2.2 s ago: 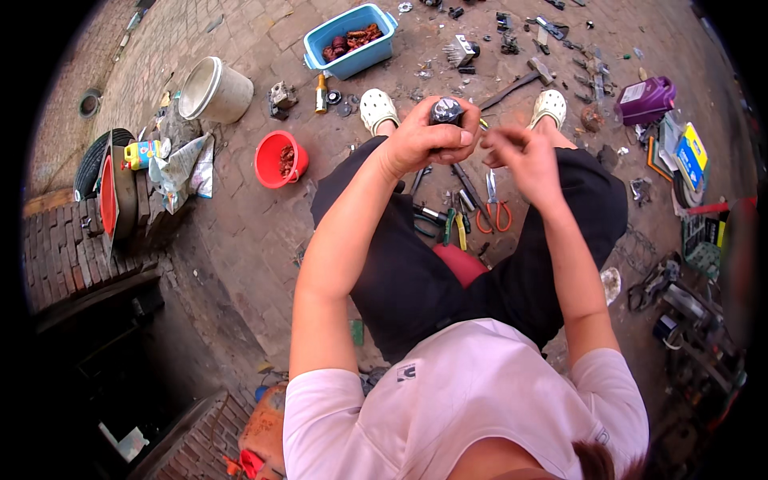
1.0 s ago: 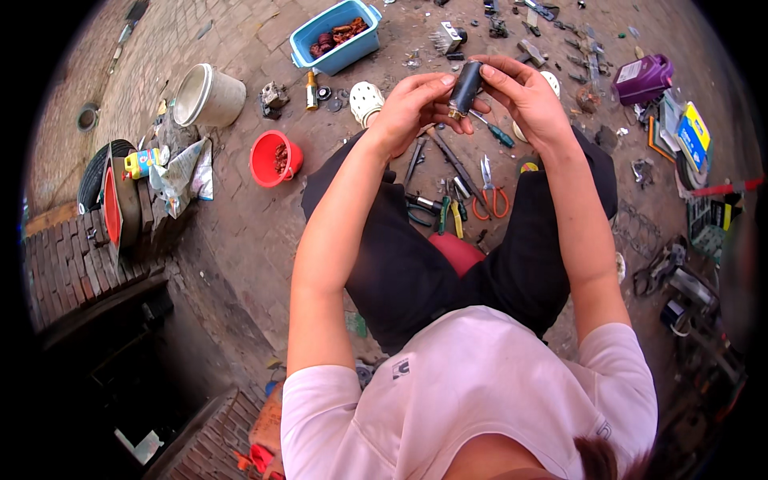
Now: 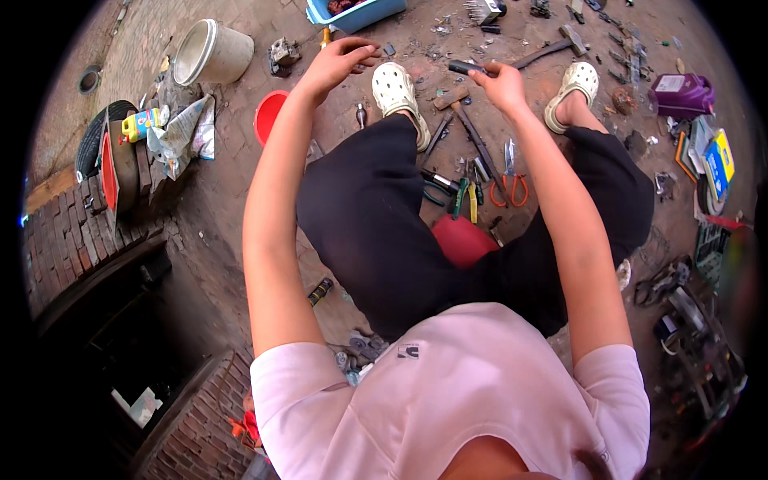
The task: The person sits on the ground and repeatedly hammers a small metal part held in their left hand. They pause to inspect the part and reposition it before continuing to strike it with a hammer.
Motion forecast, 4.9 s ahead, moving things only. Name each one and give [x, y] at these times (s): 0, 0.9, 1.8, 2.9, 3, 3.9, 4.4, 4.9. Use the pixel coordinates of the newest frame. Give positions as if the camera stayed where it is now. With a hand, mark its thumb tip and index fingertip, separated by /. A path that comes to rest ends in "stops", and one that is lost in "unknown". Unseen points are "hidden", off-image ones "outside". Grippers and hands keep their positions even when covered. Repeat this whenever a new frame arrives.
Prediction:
small black cylindrical motor: [466, 68] [419, 86] [416, 79] stops
brown-handled chisel: [361, 116] [360, 123] [361, 127] [341, 96] [354, 70] [388, 70] [391, 66] [389, 62]
left hand: [370, 48]/[377, 47] [356, 136]/[358, 131] [358, 136]/[352, 128] [328, 81]/[332, 90] [335, 54]/[341, 68] [406, 71]/[396, 69] [410, 61]/[393, 62] [407, 58]/[391, 60]
right hand: [469, 74]/[480, 68] [423, 97]/[424, 87] [422, 89]/[419, 80] [472, 152]/[484, 145] [475, 156]/[486, 150] [473, 154]/[481, 150] stops

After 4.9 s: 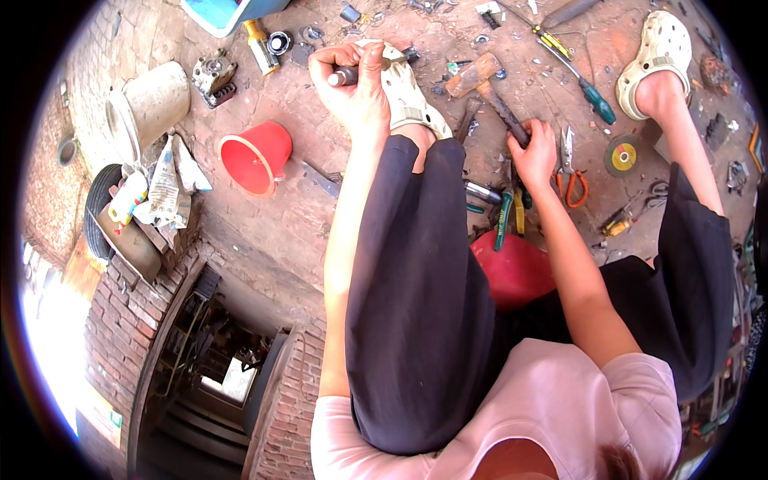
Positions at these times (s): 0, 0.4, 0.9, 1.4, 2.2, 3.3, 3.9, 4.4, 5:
brown-handled chisel: [344, 76] [349, 72] [351, 56] [370, 64] [401, 52] [353, 61] [362, 45] [373, 42] [401, 44]
large rusty sledge hammer: [492, 98] [491, 98] [490, 98] [493, 96] [496, 77] [563, 173] [554, 101] [548, 100] [549, 96]
left hand: [376, 47]/[349, 62] [380, 43]/[351, 58] [375, 28]/[363, 46] [389, 37]/[382, 60] [412, 29]/[413, 54] [375, 31]/[376, 49] [389, 21]/[381, 34] [409, 22]/[394, 46] [435, 25]/[418, 47]

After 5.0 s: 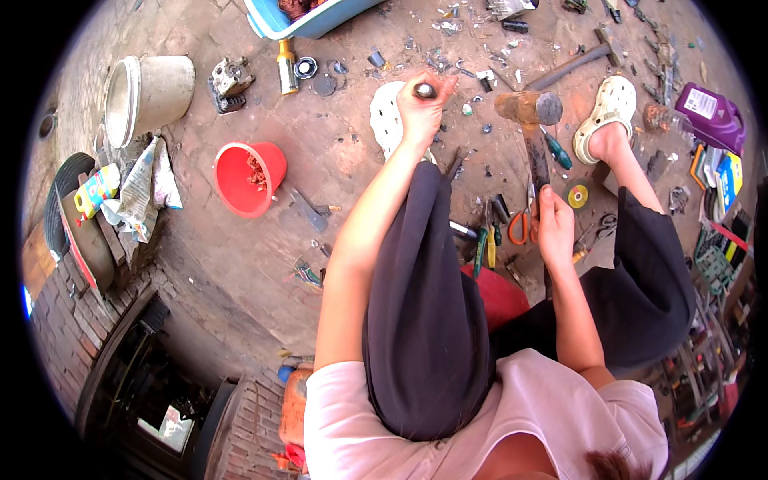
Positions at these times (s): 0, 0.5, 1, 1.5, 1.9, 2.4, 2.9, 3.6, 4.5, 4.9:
brown-handled chisel: [425, 91] [441, 85] [444, 84] [451, 80] [447, 84] [419, 87] [376, 72] [385, 65] [397, 74] [398, 73]
large rusty sledge hammer: [534, 139] [571, 87] [677, 113] [680, 210] [724, 179] [662, 107] [560, 133] [565, 129] [544, 132] [541, 133]
left hand: [454, 81]/[438, 95] [455, 72]/[445, 88] [456, 73]/[446, 86] [460, 72]/[452, 81] [459, 77]/[447, 89] [441, 75]/[428, 88] [399, 52]/[390, 69] [406, 52]/[394, 61] [425, 63]/[412, 76] [427, 61]/[414, 74]
right hand: [546, 185]/[537, 216] [573, 167]/[550, 198] [616, 169]/[580, 183] [601, 251]/[571, 201] [667, 213]/[609, 194] [644, 172]/[604, 192] [567, 185]/[551, 220] [572, 178]/[556, 212] [555, 178]/[545, 213] [553, 179]/[543, 213]

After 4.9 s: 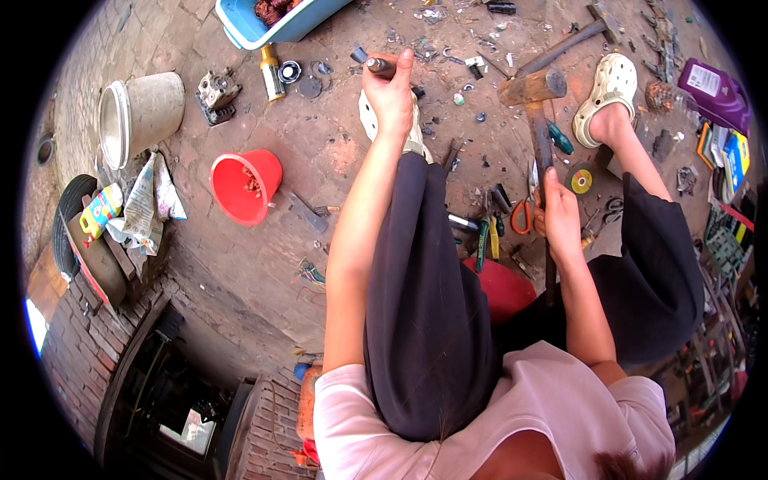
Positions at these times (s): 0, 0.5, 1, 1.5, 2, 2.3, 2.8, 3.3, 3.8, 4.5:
brown-handled chisel: [382, 68] [427, 68] [443, 59] [365, 61] [374, 62] [389, 60] [371, 72] [390, 78] [429, 76] [447, 86]
large rusty sledge hammer: [536, 120] [533, 103] [483, 82] [621, 50] [560, 64] [552, 68] [541, 73] [539, 77] [543, 85] [559, 80]
left hand: [410, 54]/[398, 68] [449, 55]/[434, 74] [444, 51]/[438, 66] [383, 43]/[392, 64] [391, 43]/[395, 69] [406, 43]/[408, 69] [389, 53]/[396, 72] [416, 59]/[406, 88] [454, 66]/[442, 83] [463, 78]/[458, 84]
right hand: [552, 168]/[543, 205] [553, 156]/[543, 195] [514, 140]/[520, 172] [635, 153]/[591, 185] [587, 138]/[567, 187] [579, 135]/[563, 183] [568, 138]/[556, 185] [568, 140]/[553, 184] [570, 150]/[557, 193] [551, 201]/[543, 216]

